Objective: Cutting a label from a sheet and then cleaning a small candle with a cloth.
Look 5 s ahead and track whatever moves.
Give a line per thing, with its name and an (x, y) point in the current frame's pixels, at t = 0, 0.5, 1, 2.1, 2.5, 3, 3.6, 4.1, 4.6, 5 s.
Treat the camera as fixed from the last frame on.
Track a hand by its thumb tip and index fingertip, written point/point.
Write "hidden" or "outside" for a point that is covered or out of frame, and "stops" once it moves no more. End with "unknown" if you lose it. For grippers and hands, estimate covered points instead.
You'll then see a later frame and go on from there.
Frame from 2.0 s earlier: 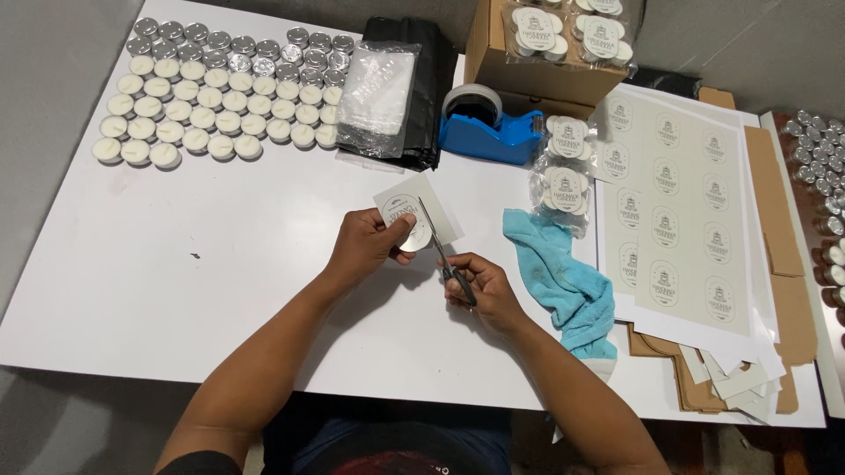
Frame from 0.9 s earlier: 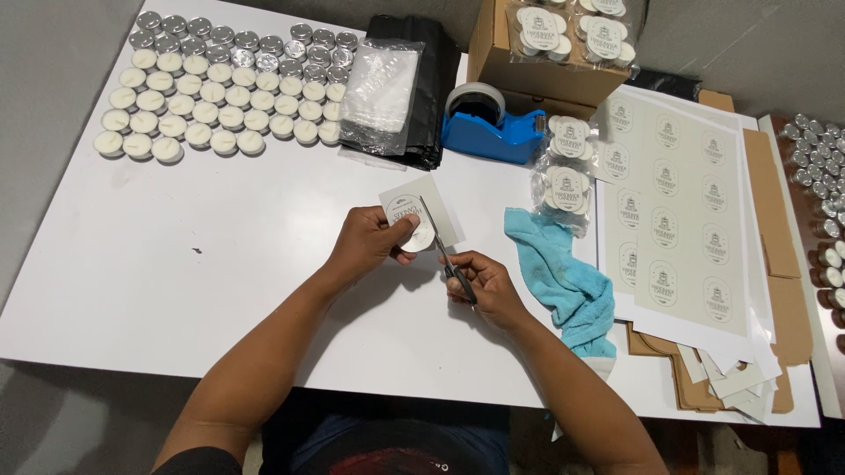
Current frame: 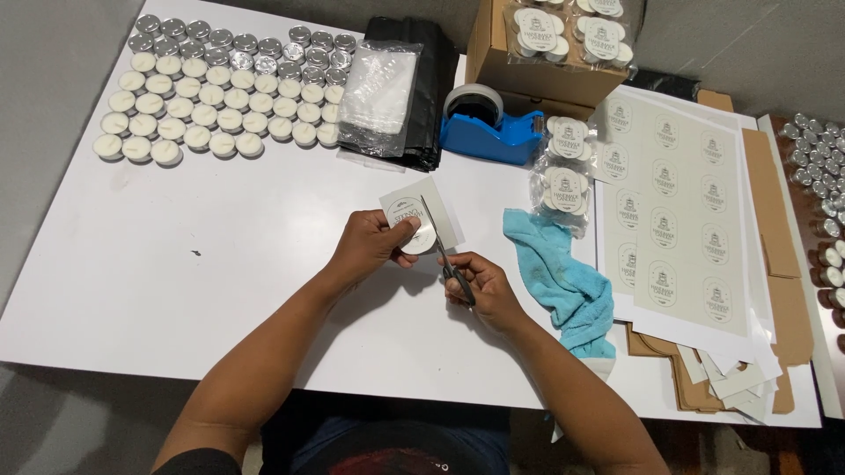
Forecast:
oval printed label: (412, 224) (411, 224) (412, 225) (414, 229) (414, 229) (420, 241) (422, 246) stops
left hand: (418, 224)/(417, 232) (416, 224)/(415, 232) (416, 224)/(415, 232) (420, 228)/(419, 233) (419, 226)/(418, 234) (421, 241)/(420, 248) (427, 244)/(429, 251) stops

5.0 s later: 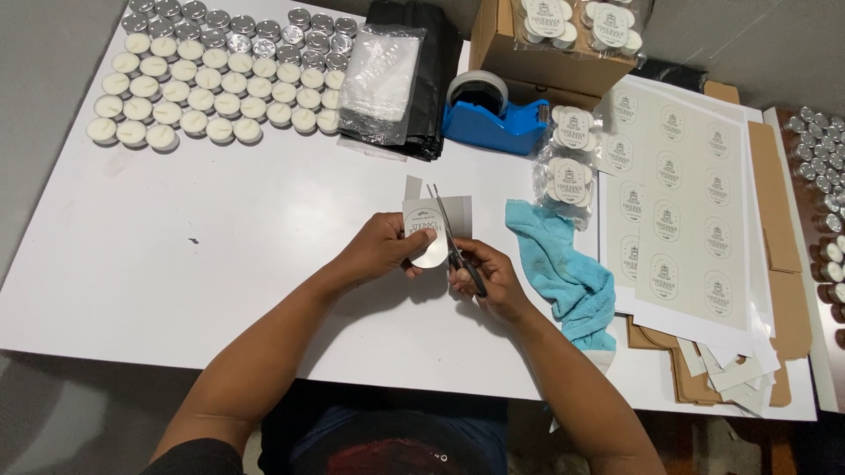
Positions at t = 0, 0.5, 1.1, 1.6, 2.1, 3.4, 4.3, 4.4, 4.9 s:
oval printed label: (425, 237) (425, 239) (421, 240) (418, 242) (421, 230) (413, 234) (408, 236) (406, 236) (419, 227)
paper border of the label: (458, 215) (458, 216) (455, 217) (452, 221) (455, 215) (448, 224) (445, 226) (443, 226) (454, 219)
left hand: (431, 236)/(430, 247) (431, 236)/(432, 246) (427, 238)/(430, 246) (423, 242)/(426, 248) (421, 212)/(425, 229) (415, 219)/(417, 233) (416, 223)/(411, 240) (413, 223)/(410, 236) (430, 213)/(430, 226)

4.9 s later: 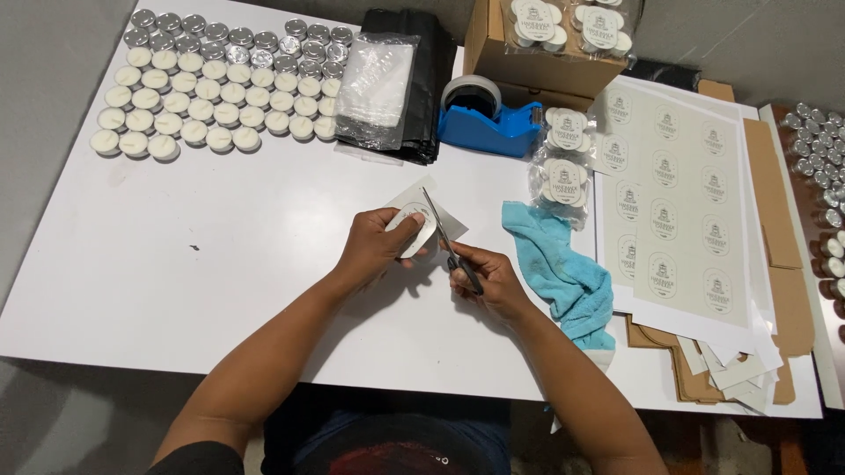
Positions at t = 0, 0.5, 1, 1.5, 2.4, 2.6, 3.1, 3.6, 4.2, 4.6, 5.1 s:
paper border of the label: (449, 222) (443, 222) (437, 219) (430, 211) (424, 184) (425, 183) (426, 188) (428, 186) (427, 191) (429, 190) (441, 191)
left hand: (425, 216)/(426, 229) (421, 223)/(420, 232) (418, 227)/(416, 235) (418, 231)/(415, 239) (426, 211)/(424, 220) (429, 215)/(426, 221) (427, 217)/(424, 221) (425, 228)/(423, 228) (420, 228)/(418, 228) (419, 235)/(417, 233) (426, 218)/(426, 224)

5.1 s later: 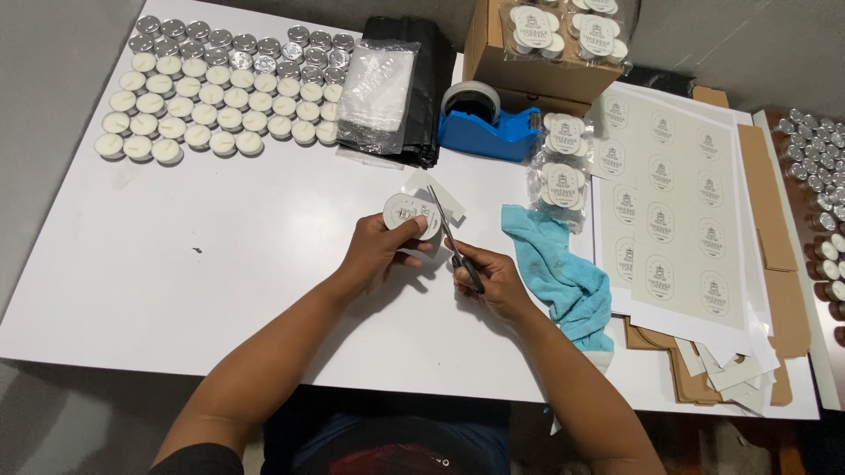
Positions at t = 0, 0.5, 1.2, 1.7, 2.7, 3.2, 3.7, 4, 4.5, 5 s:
oval printed label: (412, 216) (410, 218) (407, 219) (406, 220) (344, 178) (341, 179) (339, 180) (337, 180) (348, 181) (386, 195)
paper border of the label: (442, 194) (446, 191) (444, 199) (438, 224) (412, 234) (412, 234) (412, 234) (412, 234) (565, 199) (701, 252)
black-handled scissors: (456, 249) (455, 252) (455, 255) (454, 255) (622, 240) (643, 268) stops
left hand: (428, 220)/(428, 226) (425, 224)/(423, 232) (418, 231)/(417, 233) (418, 231)/(416, 231) (347, 186)/(351, 181) (344, 188)/(346, 179) (338, 195)/(332, 181) (334, 190)/(332, 179) (337, 187)/(341, 182) (370, 197)/(370, 188)
right hand: (455, 271)/(449, 243) (454, 273)/(448, 245) (455, 278)/(449, 251) (452, 278)/(448, 252) (624, 268)/(628, 238) (653, 289)/(652, 278) (532, 250)/(532, 233) (433, 255)/(440, 218) (586, 232)/(600, 213) (712, 268)/(730, 257)

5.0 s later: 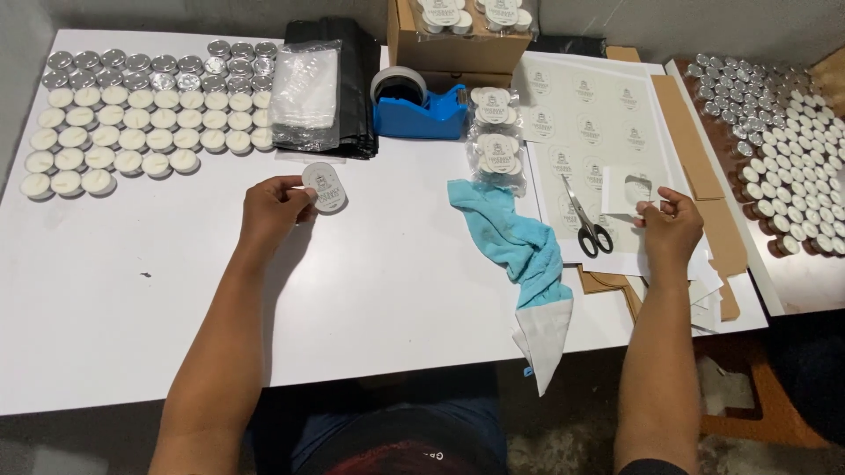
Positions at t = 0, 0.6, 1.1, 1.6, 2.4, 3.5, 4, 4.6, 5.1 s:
oval printed label: (325, 187) (447, 154) (493, 152) stops
turquoise and white cloth: (522, 251) (522, 251) (522, 251) (522, 251) (522, 239) (479, 243) (472, 239) stops
white tealight candle: (184, 161) (184, 161) (184, 161) (184, 161) (184, 160) (351, 197) (368, 229) (381, 227) (378, 230)
left hand: (311, 192)/(310, 185) (436, 156)/(433, 150) (478, 151)/(478, 147) (405, 182)/(401, 172) (193, 167)/(167, 155) (354, 216)/(346, 196) (366, 241)/(367, 220) (379, 240)/(376, 223) (380, 236)/(380, 222)
right hand: (642, 206)/(656, 192) (597, 235)/(603, 224) (591, 256)/(590, 234) (585, 256)/(588, 238) (461, 228)/(468, 199) (406, 210)/(396, 197) (383, 235)/(371, 223) (387, 224)/(375, 208) (389, 237)/(377, 219)

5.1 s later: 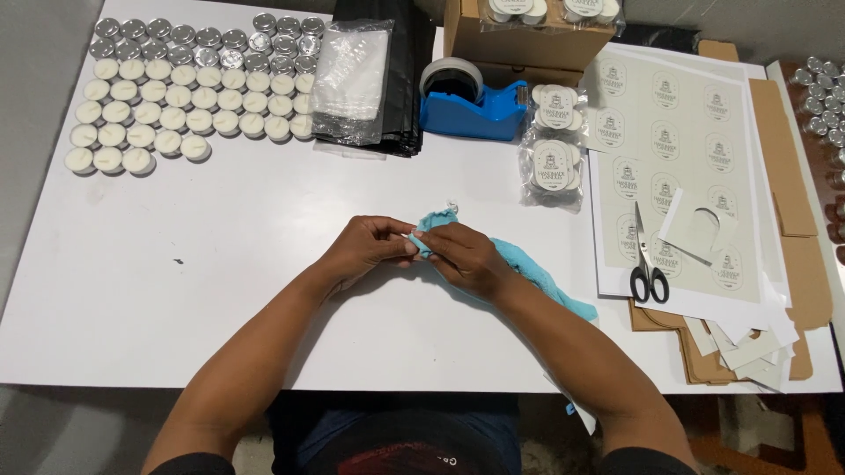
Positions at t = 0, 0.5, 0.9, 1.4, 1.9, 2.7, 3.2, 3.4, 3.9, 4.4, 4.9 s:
white tealight candle: (415, 244) (415, 246) (417, 239) (422, 237) (420, 236) (427, 228) (422, 226) (417, 224) (425, 228) (423, 230) (423, 218)
left hand: (416, 250)/(417, 233) (418, 258)/(416, 228) (414, 259)/(411, 223) (417, 243)/(422, 222) (420, 252)/(412, 201) (430, 241)/(432, 214) (425, 237)/(421, 207) (424, 235)/(415, 209) (427, 238)/(421, 209) (429, 241)/(421, 209) (424, 230)/(413, 200)
right hand: (426, 253)/(414, 234) (417, 260)/(416, 223) (421, 256)/(415, 218) (421, 254)/(423, 221) (422, 251)/(420, 221) (440, 237)/(429, 226) (439, 231)/(423, 204) (438, 237)/(422, 203) (439, 231)/(415, 212) (439, 231)/(425, 201) (438, 257)/(426, 237)

